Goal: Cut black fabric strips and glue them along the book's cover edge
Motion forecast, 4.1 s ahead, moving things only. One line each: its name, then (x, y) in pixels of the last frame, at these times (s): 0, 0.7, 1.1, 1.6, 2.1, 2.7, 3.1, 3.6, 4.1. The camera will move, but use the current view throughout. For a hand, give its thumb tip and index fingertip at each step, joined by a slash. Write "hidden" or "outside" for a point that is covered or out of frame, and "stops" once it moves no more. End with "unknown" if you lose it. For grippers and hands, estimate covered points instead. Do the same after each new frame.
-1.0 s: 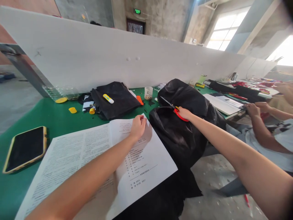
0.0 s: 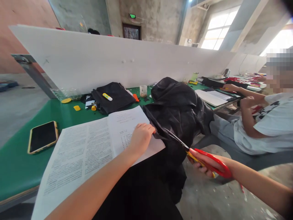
scissors with red and yellow handles: (187, 130) (184, 159) (175, 150) (174, 145) (173, 141) (172, 137) (167, 129) (163, 123) (159, 116)
large black fabric sheet: (175, 114) (176, 114) (176, 113) (176, 110) (176, 110) (176, 109) (174, 108) stops
left hand: (150, 133)/(155, 135) (145, 137)/(150, 138) (150, 136)/(154, 138) (156, 133)/(160, 134) (158, 137)/(162, 140) (158, 138)/(162, 140) (156, 138)/(161, 139) (156, 141)/(161, 142) (157, 143)/(160, 144)

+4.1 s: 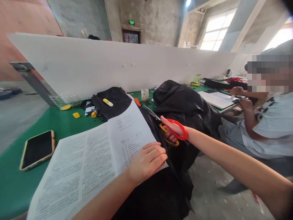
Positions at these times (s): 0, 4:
large black fabric sheet: (180, 114) (169, 114)
left hand: (165, 158)/(169, 160) (50, 150)/(26, 150)
right hand: (162, 115)/(165, 132) (100, 132)/(93, 126)

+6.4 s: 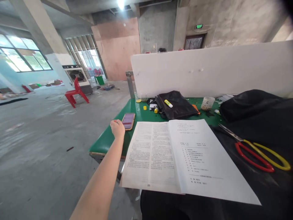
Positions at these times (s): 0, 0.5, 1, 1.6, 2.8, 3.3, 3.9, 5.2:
large black fabric sheet: (261, 134) (261, 134) (261, 134) outside outside outside outside outside
left hand: (118, 121)/(117, 121) (117, 120)/(117, 121) (142, 138)/(140, 130) outside/(213, 219) (198, 186)/(202, 180) (182, 198)/(184, 184) (173, 198)/(182, 197) outside

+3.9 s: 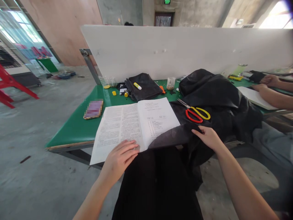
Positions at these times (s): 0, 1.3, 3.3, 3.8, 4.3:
scissors with red and yellow handles: (191, 109) (190, 110) (249, 160) (246, 159) (243, 159)
large black fabric sheet: (208, 110) (207, 120) (207, 117) stops
left hand: (135, 155)/(141, 151) (199, 165)/(195, 167) (218, 161)/(224, 168) (218, 163)/(224, 170) (215, 161)/(223, 168)
right hand: (193, 130)/(199, 136) (192, 114)/(198, 112) (272, 167)/(252, 170) unknown

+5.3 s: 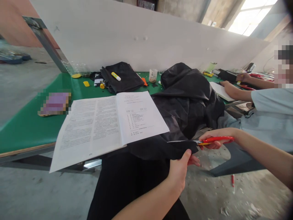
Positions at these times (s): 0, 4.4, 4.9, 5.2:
scissors with red and yellow handles: (201, 142) (207, 151) (192, 145) (197, 147)
large black fabric sheet: (184, 107) (193, 107) (196, 105) (193, 106)
left hand: (191, 148)/(194, 154) (174, 160)/(176, 169) (177, 158)/(181, 170) (174, 161)/(179, 174)
right hand: (213, 149)/(203, 150) (212, 155)/(208, 162) (198, 149)/(200, 151) (208, 150)/(206, 157)

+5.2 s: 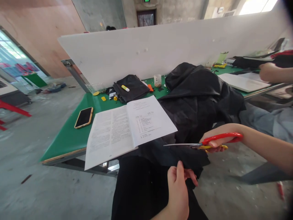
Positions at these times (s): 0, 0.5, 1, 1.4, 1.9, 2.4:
scissors with red and yellow handles: (202, 145) (193, 147) (187, 146) (184, 148) (181, 146) (175, 148)
black fabric strip: (181, 157) (174, 158) (170, 159) (168, 159) (169, 160) (171, 162)
left hand: (179, 159)/(186, 172) (180, 159)/(188, 172) (180, 161)/(187, 173) (181, 161)/(188, 174) (179, 162)/(184, 175) (179, 160)/(191, 183)
right hand: (213, 147)/(214, 155) (200, 146)/(200, 159) (191, 147)/(197, 155) (193, 149)/(197, 156) (186, 152)/(191, 152) (180, 149)/(186, 152)

